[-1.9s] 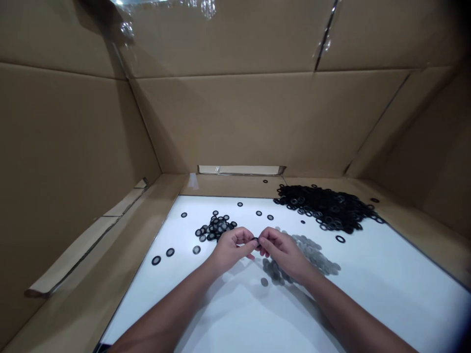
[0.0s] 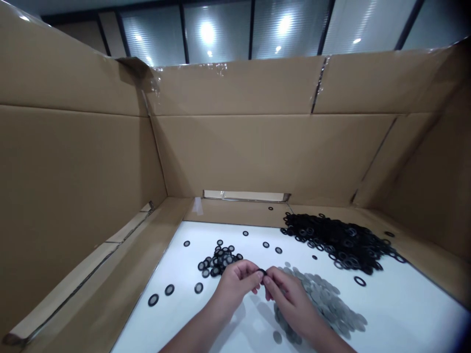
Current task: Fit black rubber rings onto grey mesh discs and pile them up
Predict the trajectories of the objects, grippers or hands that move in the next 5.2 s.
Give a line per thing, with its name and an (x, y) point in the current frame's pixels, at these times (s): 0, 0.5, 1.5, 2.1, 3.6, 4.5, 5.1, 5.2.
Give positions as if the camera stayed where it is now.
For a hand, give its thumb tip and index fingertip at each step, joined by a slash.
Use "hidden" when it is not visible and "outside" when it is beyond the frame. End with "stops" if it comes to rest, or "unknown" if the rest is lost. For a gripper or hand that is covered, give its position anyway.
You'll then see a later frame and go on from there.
black rubber ring with grey mesh disc: (263, 275) (264, 281) (262, 287) (261, 282) (259, 273) (263, 281) stops
left hand: (265, 272)/(260, 279) (269, 280)/(260, 287) (269, 293)/(261, 290) (267, 285)/(260, 286) (264, 272)/(258, 278) (269, 285)/(264, 288) (266, 283)/(263, 287) (266, 283)/(262, 286)
right hand: (266, 277)/(269, 295) (266, 280)/(269, 299) (264, 285)/(272, 309) (264, 280)/(269, 300) (263, 277)/(267, 292) (267, 277)/(272, 301) stops

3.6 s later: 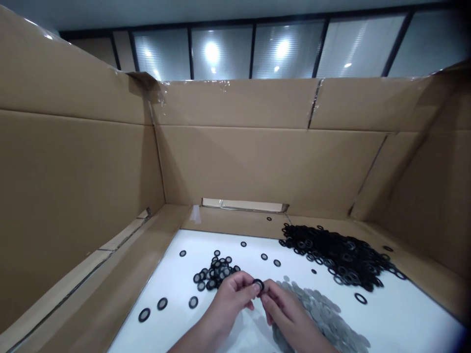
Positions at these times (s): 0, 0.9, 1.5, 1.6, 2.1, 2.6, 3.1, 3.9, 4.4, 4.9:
black rubber ring with grey mesh disc: (258, 286) (261, 296) (262, 294) (262, 295) (261, 290) (262, 289) (262, 291) (264, 294) (263, 297) (265, 301)
left hand: (262, 285)/(256, 292) (268, 300)/(262, 303) (264, 298)/(261, 302) (264, 297)/(260, 301) (263, 286)/(263, 295) (263, 286)/(260, 292) (267, 294)/(261, 297) (263, 293)/(260, 304) (260, 295)/(257, 309) (264, 299)/(260, 310)
right hand: (262, 291)/(265, 308) (265, 291)/(271, 317) (267, 290)/(269, 316) (266, 291)/(270, 316) (267, 292)/(271, 313) (264, 289)/(267, 296) (264, 289)/(267, 298) (266, 292)/(267, 301) (264, 296)/(267, 306) (267, 300)/(271, 309)

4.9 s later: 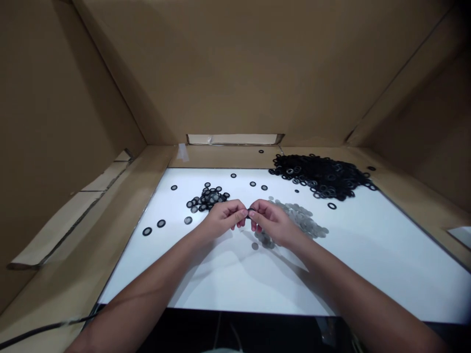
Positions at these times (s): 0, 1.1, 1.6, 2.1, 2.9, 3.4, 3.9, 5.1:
left hand: (247, 211)/(244, 219) (246, 217)/(237, 230) (246, 216)/(238, 226) (247, 215)/(244, 227) (245, 216)/(241, 229) (247, 219)/(244, 228) (247, 205)/(244, 218) (249, 211)/(247, 220)

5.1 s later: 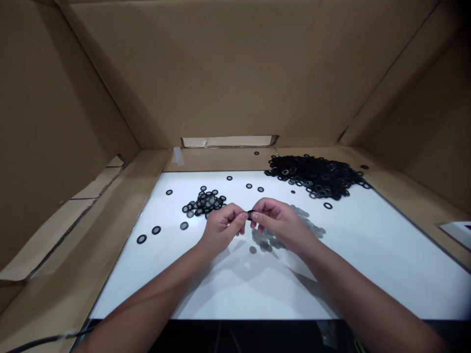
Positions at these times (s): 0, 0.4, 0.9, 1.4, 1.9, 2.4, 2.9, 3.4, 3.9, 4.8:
left hand: (245, 215)/(244, 224) (246, 216)/(241, 232) (243, 223)/(236, 235) (248, 223)/(243, 234) (243, 214)/(242, 226) (246, 219)/(241, 230) (245, 221)/(241, 231) (246, 215)/(242, 220) (247, 213)/(243, 222) (244, 209)/(241, 217)
right hand: (251, 213)/(256, 219) (250, 213)/(252, 220) (247, 217)/(251, 226) (250, 214)/(254, 220) (247, 215)/(251, 219) (248, 215)/(253, 224) (249, 215)/(254, 223) (253, 211)/(253, 217) (254, 208)/(259, 230) (258, 207)/(257, 223)

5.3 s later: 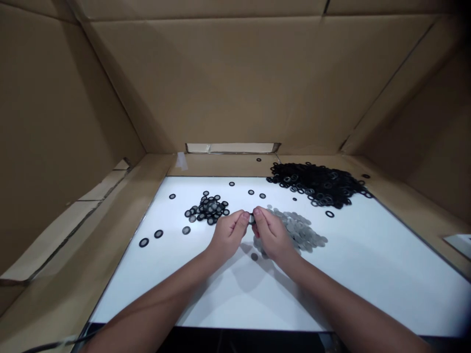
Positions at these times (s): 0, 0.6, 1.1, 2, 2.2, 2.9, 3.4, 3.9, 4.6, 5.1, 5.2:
left hand: (247, 214)/(241, 233) (249, 218)/(245, 236) (246, 215)/(242, 233) (245, 215)/(240, 231) (246, 218)/(243, 234) (246, 218)/(242, 233) (247, 215)/(243, 218) (249, 218)/(244, 222) (246, 215)/(244, 218) (252, 220)/(249, 223) (251, 220)/(249, 224)
right hand: (255, 210)/(259, 229) (256, 213)/(257, 230) (256, 212)/(257, 230) (251, 214)/(256, 230) (254, 214)/(255, 231) (255, 215)/(256, 231) (250, 217)/(245, 210) (246, 225)/(244, 215) (254, 216)/(251, 214) (256, 213)/(259, 227) (256, 213)/(260, 227)

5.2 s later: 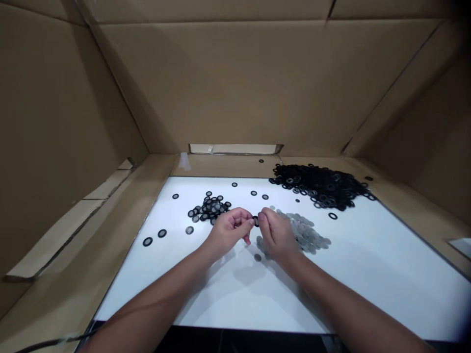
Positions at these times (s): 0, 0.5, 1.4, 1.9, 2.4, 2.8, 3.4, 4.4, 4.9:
left hand: (255, 221)/(252, 224) (256, 220)/(253, 221) (252, 219)/(247, 224) (249, 214)/(251, 220) (248, 218)/(258, 221) (247, 214)/(251, 225) (248, 214)/(252, 218) (249, 218)/(256, 218) (248, 218)/(250, 224)
right hand: (259, 214)/(263, 228) (260, 210)/(265, 225) (248, 226)/(247, 217) (249, 222)/(253, 216) (249, 226)/(250, 215) (250, 221)/(252, 216) (253, 218)/(253, 216) (257, 215)/(255, 219) (256, 213)/(256, 221)

